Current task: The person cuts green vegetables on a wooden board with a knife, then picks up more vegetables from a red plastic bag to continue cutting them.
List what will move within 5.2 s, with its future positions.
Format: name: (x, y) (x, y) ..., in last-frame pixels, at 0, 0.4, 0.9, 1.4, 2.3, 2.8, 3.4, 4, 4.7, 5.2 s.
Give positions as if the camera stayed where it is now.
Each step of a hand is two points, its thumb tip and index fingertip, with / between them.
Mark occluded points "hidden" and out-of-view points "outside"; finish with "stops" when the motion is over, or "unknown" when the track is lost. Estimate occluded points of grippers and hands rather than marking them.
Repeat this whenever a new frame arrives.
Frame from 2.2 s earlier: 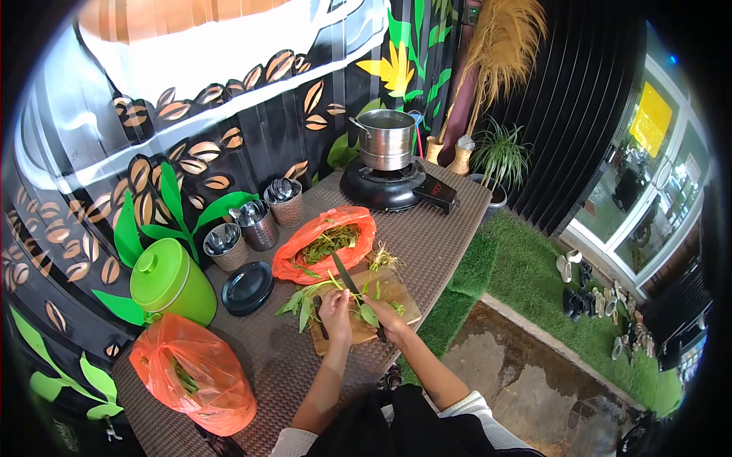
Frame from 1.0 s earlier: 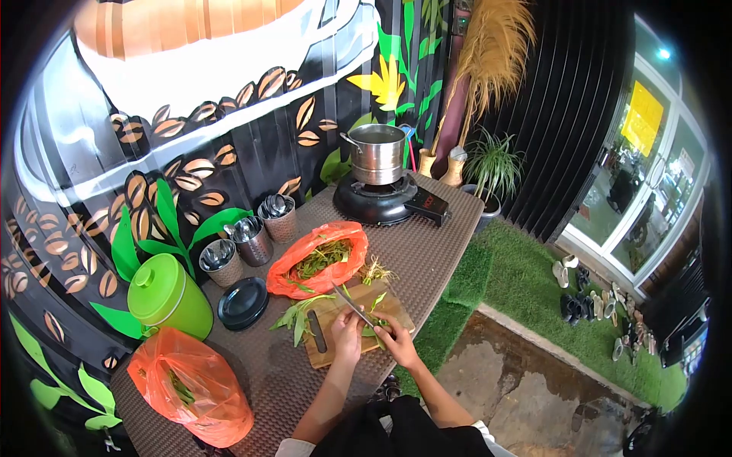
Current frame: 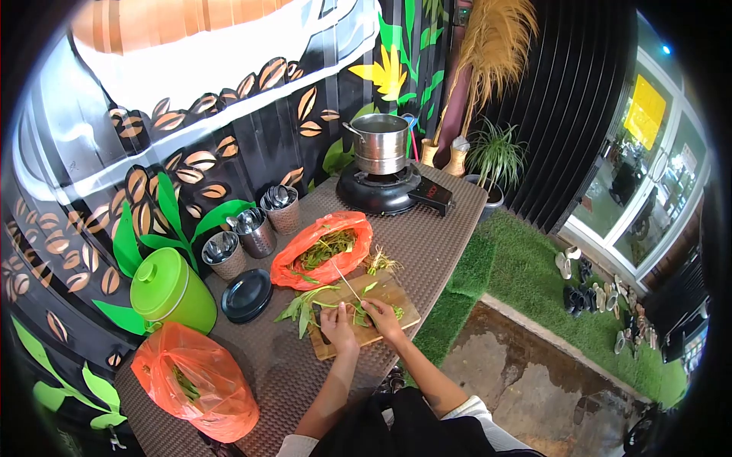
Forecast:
kitchen knife with black handle: (357, 295) (362, 293) (368, 294) (374, 293) (354, 310) (350, 307) (386, 292) (400, 290) (381, 305) (380, 307)
leafy green vegetable sprig: (357, 313) (359, 313) (363, 312) (374, 306) (361, 307) (359, 307) stops
left hand: (341, 302)/(337, 306) (338, 300)/(335, 305) (351, 299)/(347, 295) (360, 299)/(358, 292) (347, 308)/(343, 307) (343, 308)/(340, 308) (369, 309)/(365, 304) (370, 310)/(378, 305) (359, 302)/(361, 296) (361, 303)/(362, 296)
right hand: (364, 300)/(360, 299) (373, 300)/(370, 311) (380, 306)/(371, 304) (384, 304)/(373, 303) (354, 305)/(355, 306) (358, 305)/(359, 316) (378, 310)/(377, 312) (390, 306)/(391, 303) (397, 319)/(382, 309) (395, 320)/(384, 308)

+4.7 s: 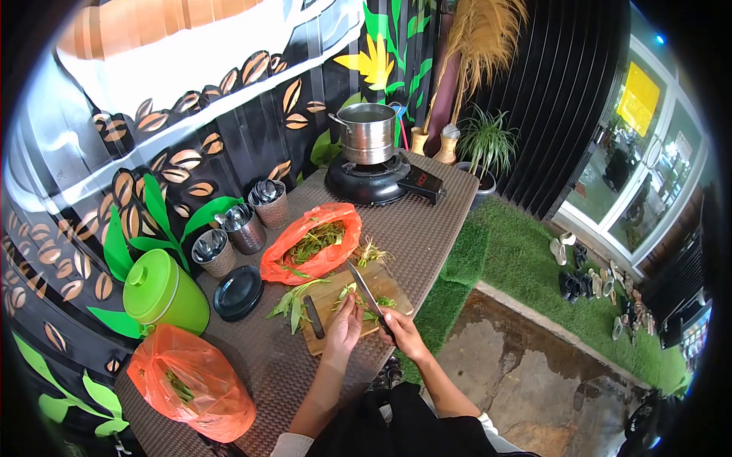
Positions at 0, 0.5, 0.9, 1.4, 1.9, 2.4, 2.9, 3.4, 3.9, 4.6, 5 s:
kitchen knife with black handle: (371, 298) (369, 300) (369, 298) (370, 299) (373, 298) (373, 299) (374, 299) (372, 297) (378, 291) (385, 294) (383, 294)
thin green vegetable stem: (368, 311) (369, 313) (371, 311) (373, 310) (375, 310) (375, 311) (375, 312) (374, 310) (375, 303) (386, 309) (385, 309)
left hand: (349, 296)/(351, 289) (350, 297)/(352, 289) (356, 297)/(356, 291) (358, 297)/(357, 292) (362, 297)/(359, 292) (363, 299)/(362, 296) (362, 298)/(366, 298) (364, 298)/(367, 297) (367, 298)/(370, 294) (373, 297)/(376, 293) (369, 294)/(373, 288)
right hand: (387, 312)/(372, 302) (385, 313)/(373, 301) (385, 313)/(374, 300) (385, 314)/(374, 301) (387, 314)/(377, 301) (384, 315)/(375, 302) (384, 315)/(376, 302) (383, 314)/(376, 302) (388, 310)/(380, 299) (394, 310)/(387, 299) (394, 311)/(387, 301)

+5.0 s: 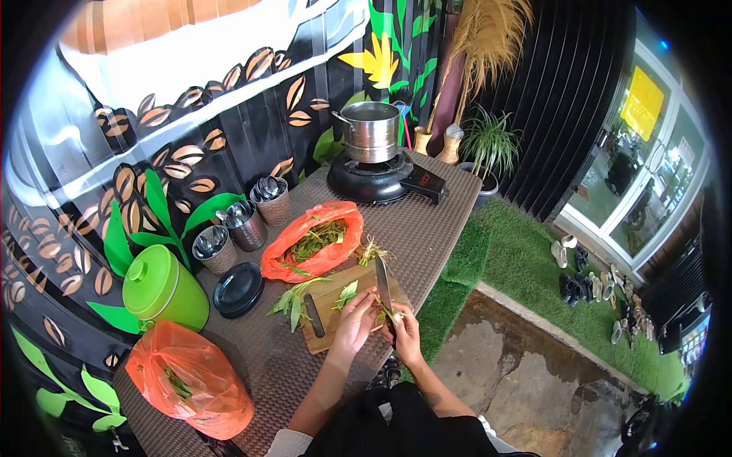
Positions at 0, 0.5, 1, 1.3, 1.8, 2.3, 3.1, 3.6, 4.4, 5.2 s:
kitchen knife with black handle: (384, 294) (386, 295) (387, 295) (387, 293) (384, 294) (384, 294) (371, 291) (360, 292) (379, 299) (386, 290)
thin green vegetable stem: (385, 310) (385, 309) (387, 313) (387, 312) (388, 315) (389, 320) (373, 316) (336, 312) hidden hidden
left hand: (370, 294)/(374, 287) (370, 299)/(373, 293) (375, 301)/(377, 294) (371, 296)/(377, 293) (374, 298)/(382, 296) (374, 299)/(380, 294) (367, 300)/(369, 293) (332, 305)/(333, 299) (325, 294)/(332, 284) (355, 276)/(355, 271)
right hand: (395, 311)/(388, 301) (394, 314)/(388, 301) (395, 310)/(388, 302) (395, 311)/(390, 301) (393, 311)/(388, 302) (392, 311)/(388, 303) (381, 302)/(378, 298) (370, 295)/(366, 300) (387, 308)/(387, 311) (380, 304)/(382, 311)

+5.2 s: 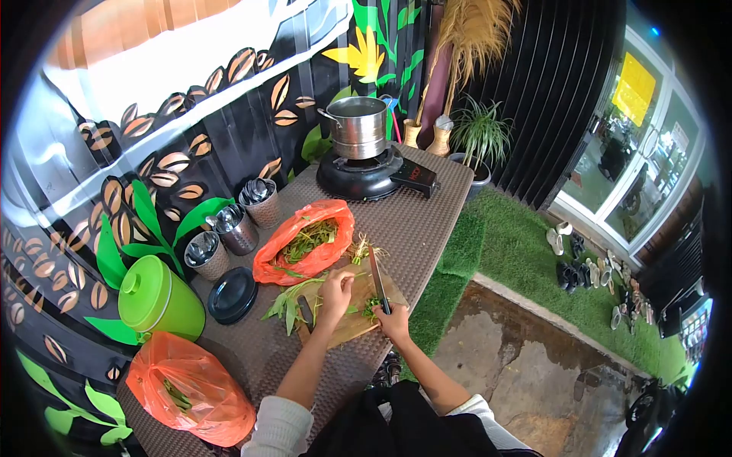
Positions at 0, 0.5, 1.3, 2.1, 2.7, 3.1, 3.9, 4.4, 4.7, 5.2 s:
kitchen knife with black handle: (380, 289) (375, 293) (366, 308) (361, 307) (360, 306) (357, 307) (363, 304) (363, 301) (362, 300) (360, 307)
leafy green vegetable sprig: (339, 292) (324, 290) stops
left hand: (347, 276)/(347, 272) (331, 290)/(331, 287) (355, 312)/(354, 309) stops
right hand: (375, 303)/(377, 311) (373, 303)/(375, 311) (372, 321)/(382, 320) (365, 322)/(376, 321) (362, 322)/(373, 320) (360, 325)/(371, 325) (367, 319)/(377, 317) (367, 318)/(377, 315) (365, 318)/(376, 315) (363, 323)/(374, 321)

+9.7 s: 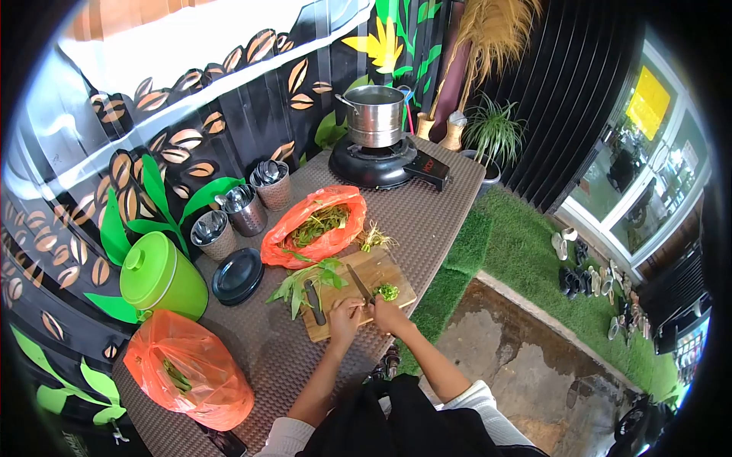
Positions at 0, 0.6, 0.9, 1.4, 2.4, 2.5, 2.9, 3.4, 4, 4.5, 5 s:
green stalk with narrow leaves: hidden hidden hidden hidden (300, 283) (300, 283) (300, 283) (300, 283) (309, 286) (343, 285) (356, 297)
left hand: (358, 304)/(358, 300) (359, 302)/(356, 295) (358, 302)/(355, 296) (360, 304)/(359, 298) (348, 287)/(348, 284) (329, 279)/(328, 276) (324, 281)/(322, 278) (346, 288)/(342, 286) (322, 293)/(317, 289) (342, 281)/(333, 272) (353, 293)/(353, 288)

